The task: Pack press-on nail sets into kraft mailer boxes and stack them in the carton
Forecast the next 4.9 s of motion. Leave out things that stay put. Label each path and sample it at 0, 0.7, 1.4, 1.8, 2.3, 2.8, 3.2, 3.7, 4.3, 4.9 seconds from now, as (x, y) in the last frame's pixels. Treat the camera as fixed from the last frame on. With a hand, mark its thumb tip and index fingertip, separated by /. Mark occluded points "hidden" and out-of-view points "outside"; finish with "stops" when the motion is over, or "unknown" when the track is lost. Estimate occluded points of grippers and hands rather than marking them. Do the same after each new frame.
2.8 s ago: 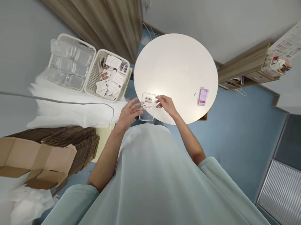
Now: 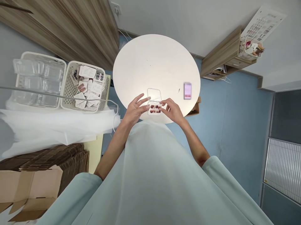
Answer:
clear plastic hinged case: (154, 103) (146, 106) (141, 107) (145, 111) (147, 109) (144, 108) (136, 106) (130, 104) (134, 106) (134, 106)
card of dark red press-on nails: (155, 109) (145, 113) (139, 115) (144, 113) (147, 109) (144, 108) (136, 107) (130, 104) (134, 106) (134, 106)
left hand: (150, 106)/(145, 93) (138, 111)/(136, 98) (133, 112)/(132, 100) (133, 104)/(137, 98) (139, 108)/(139, 95) (135, 108)/(135, 99) (130, 112)/(129, 105) (126, 108)/(123, 105) (132, 110)/(129, 106) (93, 120)/(87, 115)
right hand: (160, 108)/(159, 105) (150, 90)/(151, 94) (142, 90)/(145, 95) (148, 111)/(149, 108) (151, 117)/(156, 112) (145, 113)/(151, 116) (136, 111)/(143, 114) (132, 108)/(134, 112) (138, 111)/(138, 113) (121, 107)/(123, 106)

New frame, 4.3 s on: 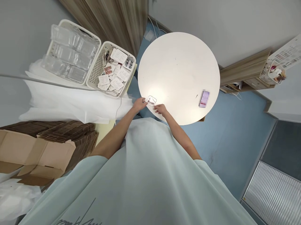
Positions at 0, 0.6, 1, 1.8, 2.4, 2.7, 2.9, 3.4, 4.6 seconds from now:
white foam wrapping sheet: hidden hidden (71, 104) (77, 106) (159, 89) (195, 88) (208, 86) (206, 91) (201, 97)
left hand: (149, 104)/(146, 99) (117, 105)/(111, 99) (95, 117)/(89, 115) (89, 110)/(96, 103) (166, 102)/(170, 104) (185, 109)/(188, 110) (188, 100)/(188, 93) (199, 94)/(193, 89) (190, 96)/(185, 94)
right hand: (154, 107)/(154, 108) (144, 99)/(145, 99) (111, 101)/(112, 99) (95, 94)/(102, 91) (169, 89)/(167, 91) (198, 93)/(194, 95) (207, 95)/(201, 96) (209, 100)/(202, 100) (187, 97)/(184, 94)

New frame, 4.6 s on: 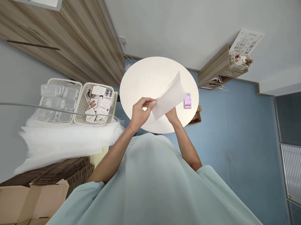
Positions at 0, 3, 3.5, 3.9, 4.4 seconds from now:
white foam wrapping sheet: (168, 100) (151, 97) (155, 88) (159, 79) (159, 90)
left hand: (157, 102)/(154, 102) (155, 104)/(150, 103) (147, 85)/(145, 90) (155, 103)/(152, 106) (151, 96)/(149, 98)
right hand: (155, 104)/(155, 102) (163, 101)/(165, 102) (169, 88)/(170, 92) (168, 75)/(168, 81) (163, 97)/(163, 101)

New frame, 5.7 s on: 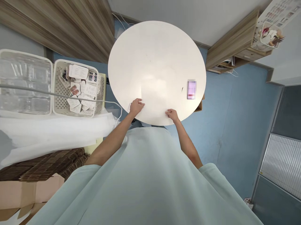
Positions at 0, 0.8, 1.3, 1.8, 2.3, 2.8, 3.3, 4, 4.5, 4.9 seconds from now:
clear plastic hinged case: (130, 108) (136, 109) (152, 110) (154, 110) (149, 112) (151, 113) (152, 112) (151, 112) (152, 113) (153, 114)
white foam wrapping sheet: (155, 81) (155, 81) (157, 81) (157, 81) (154, 80) (152, 74) (152, 76) (148, 76) (149, 78) (148, 79)
right hand: (164, 112)/(167, 111) (167, 114)/(168, 114) (168, 114)/(168, 116) (167, 115)/(168, 117) (152, 116)/(152, 117) (148, 117)/(148, 119) (156, 112)/(157, 111) (154, 109)/(156, 110) (154, 110)/(157, 110) (159, 113)/(156, 111)

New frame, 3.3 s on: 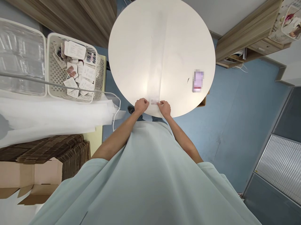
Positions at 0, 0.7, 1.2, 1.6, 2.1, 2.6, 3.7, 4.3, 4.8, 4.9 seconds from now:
white foam wrapping sheet: (157, 63) (151, 62) (152, 64) (151, 65) (152, 66) (152, 67) (151, 75) stops
left hand: (147, 103)/(148, 103) (148, 102)/(150, 97) (153, 114)/(157, 101) (151, 112)/(155, 103) (152, 104)/(151, 99) (149, 99)/(146, 93) (150, 111)/(151, 100) (147, 98)/(147, 100) (148, 97)/(147, 87) (149, 98)/(151, 87)
right hand: (158, 103)/(159, 103) (156, 100)/(158, 101) (156, 101)/(159, 102) (161, 104)/(158, 102) (158, 103)/(157, 100) (158, 98)/(158, 97) (153, 109)/(152, 101) (156, 96)/(157, 97) (156, 94)/(154, 87) (155, 94)/(151, 86)

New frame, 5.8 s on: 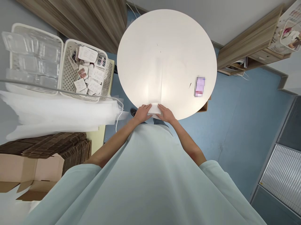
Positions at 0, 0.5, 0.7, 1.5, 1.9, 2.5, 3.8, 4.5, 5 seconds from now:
white foam wrapping sheet: (155, 94) (153, 91) (153, 91) (155, 101) (154, 94) (154, 92) (152, 94) (153, 105) (152, 98)
left hand: (151, 115)/(152, 105) (151, 101)/(149, 104) (150, 101)/(147, 95) (151, 114)/(152, 106) (151, 102)/(148, 105) (151, 104)/(155, 97) (149, 99)/(152, 95) (148, 113)/(152, 109) (150, 101)/(149, 98)
right hand: (156, 114)/(156, 106) (160, 102)/(159, 104) (160, 101)/(159, 98) (155, 114)/(155, 107) (156, 101)/(158, 103) (156, 103)/(154, 98) (156, 100)/(153, 96) (155, 113)/(154, 107) (156, 99)/(154, 98)

